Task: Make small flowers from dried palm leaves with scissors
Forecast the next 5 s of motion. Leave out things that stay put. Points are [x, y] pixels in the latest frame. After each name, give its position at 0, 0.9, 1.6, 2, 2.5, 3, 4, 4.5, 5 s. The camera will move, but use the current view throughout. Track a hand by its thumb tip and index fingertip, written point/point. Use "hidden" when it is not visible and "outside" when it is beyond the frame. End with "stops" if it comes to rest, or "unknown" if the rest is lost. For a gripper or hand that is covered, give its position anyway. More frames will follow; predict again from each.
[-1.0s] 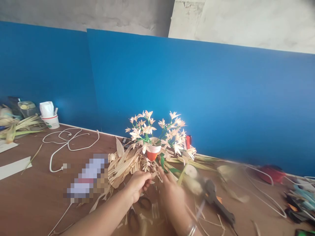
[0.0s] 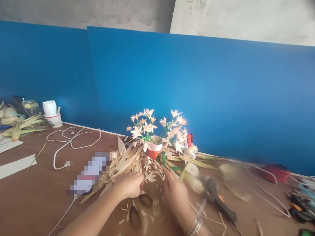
thin wooden stick: [164, 168] [160, 175] [165, 170] [163, 173] [167, 169] [158, 173] [165, 166] [168, 183] [189, 216]
small dried palm leaf flower: [145, 178] [153, 173] [156, 174] [158, 174] [160, 175] [155, 173] [155, 172] [151, 175] [153, 178]
left hand: [139, 193]/[140, 193] [156, 174]/[155, 179] [156, 175]/[154, 176] [157, 177]/[155, 176] [160, 178]/[157, 180] [155, 174]/[155, 177] [154, 173]/[153, 176] [147, 173]/[148, 176] [153, 171]/[152, 178]
right hand: [169, 180]/[163, 168] [158, 180]/[159, 186] [161, 173]/[159, 175] [157, 177]/[159, 180] [163, 172]/[164, 177] [158, 178]/[152, 172] [173, 177]/[166, 163] [174, 189]/[172, 189] [173, 191]/[169, 191]

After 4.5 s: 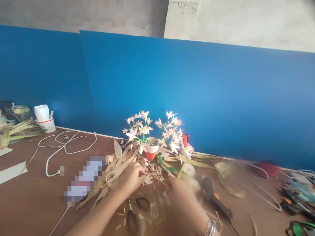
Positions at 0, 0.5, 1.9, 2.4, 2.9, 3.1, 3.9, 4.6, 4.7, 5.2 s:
thin wooden stick: [165, 184] [186, 215] stops
long yellow-green palm leaf: [181, 172] [181, 172] [178, 179] [180, 189] [171, 193] [173, 196] [172, 195] [217, 203] [225, 197] hidden
thin palm leaf sliver: hidden hidden hidden hidden hidden hidden hidden [162, 171] [163, 171] [169, 174]
left hand: [144, 175]/[145, 178] [150, 173]/[149, 180] [162, 177]/[167, 178] [171, 175]/[173, 174] [174, 182]/[170, 183] [175, 181]/[172, 183] [172, 181]/[169, 183] [163, 170]/[162, 171] [163, 169]/[162, 170] [170, 177]/[169, 178]
right hand: [171, 190]/[169, 190] [170, 192]/[167, 192] [184, 167]/[186, 169] [180, 171]/[182, 177] [175, 183]/[177, 185] [176, 188]/[175, 188] [172, 183]/[174, 186] [197, 173]/[200, 180] [199, 169]/[202, 176] [172, 171]/[172, 174]

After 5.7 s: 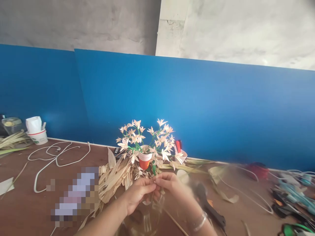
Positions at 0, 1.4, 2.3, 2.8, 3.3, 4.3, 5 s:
thin palm leaf sliver: [155, 182] [141, 186] [147, 196] [145, 195] [145, 189] [144, 186] [147, 184]
left hand: [159, 186]/[159, 190] [145, 191]/[141, 194] [145, 202]/[149, 205] [144, 195]/[148, 197] [148, 190]/[144, 191] [144, 187]/[143, 192] [142, 189]/[141, 190]
right hand: [155, 181]/[156, 184] [144, 191]/[140, 195] [145, 203]/[149, 208] [143, 194]/[147, 197] [146, 192]/[146, 195] [148, 189]/[146, 187] [155, 181]/[150, 180]

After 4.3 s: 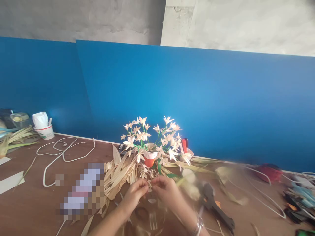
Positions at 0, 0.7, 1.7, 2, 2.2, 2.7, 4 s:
left hand: [150, 186]/[149, 190] [148, 187]/[147, 189] [149, 183]/[150, 186] [151, 187]/[152, 187] [151, 185]/[151, 186] [151, 185]/[151, 184] [153, 187]/[154, 178]
right hand: [153, 188]/[151, 185] [160, 180]/[155, 179] [156, 184]/[150, 185] [156, 184]/[151, 186] [156, 184]/[150, 186] [156, 183]/[151, 186] [151, 184]/[150, 189]

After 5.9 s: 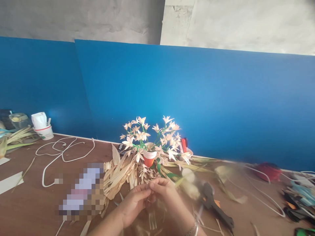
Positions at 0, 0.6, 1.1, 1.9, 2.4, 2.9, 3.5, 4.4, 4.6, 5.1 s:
black hot glue gun: [212, 203] [212, 203] [212, 203] [212, 203] [212, 203] [212, 203] [212, 203] [214, 199] [204, 201] [165, 204]
left hand: [152, 190]/[156, 190] [151, 191]/[149, 193] [151, 189]/[150, 193] [153, 189]/[151, 192] [154, 191]/[153, 192] [154, 189]/[153, 193] [155, 189]/[153, 194] [154, 187]/[152, 190] [154, 187]/[152, 190] [152, 186]/[151, 188]
right hand: [150, 184]/[151, 190] [148, 183]/[151, 188] [149, 183]/[151, 186] [150, 182]/[152, 186] [151, 181]/[154, 185] [151, 181]/[153, 185] [152, 181]/[155, 185] [220, 206]/[213, 195] [197, 206]/[194, 201] [161, 202]/[166, 207]

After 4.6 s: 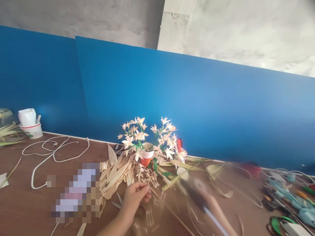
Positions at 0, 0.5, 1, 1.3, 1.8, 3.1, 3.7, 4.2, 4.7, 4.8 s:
black hot glue gun: [198, 195] [163, 201] [162, 201] [162, 201] [162, 201] [162, 202] [162, 201] [185, 199] [205, 196] [206, 199]
thin palm leaf sliver: [149, 186] [148, 186] [147, 185] [147, 185] [147, 186] [147, 186] [147, 186] [148, 186] [145, 182] [142, 177]
left hand: [152, 185]/[149, 188] [149, 184]/[148, 187] [150, 184]/[148, 187] [150, 184]/[148, 188] [149, 185]/[147, 188] [150, 185]/[148, 188] [150, 185]/[148, 189] [151, 185]/[148, 189] [147, 181]/[146, 184] [143, 177]/[142, 180]
right hand: [191, 201]/[188, 197] [158, 200]/[162, 204] stops

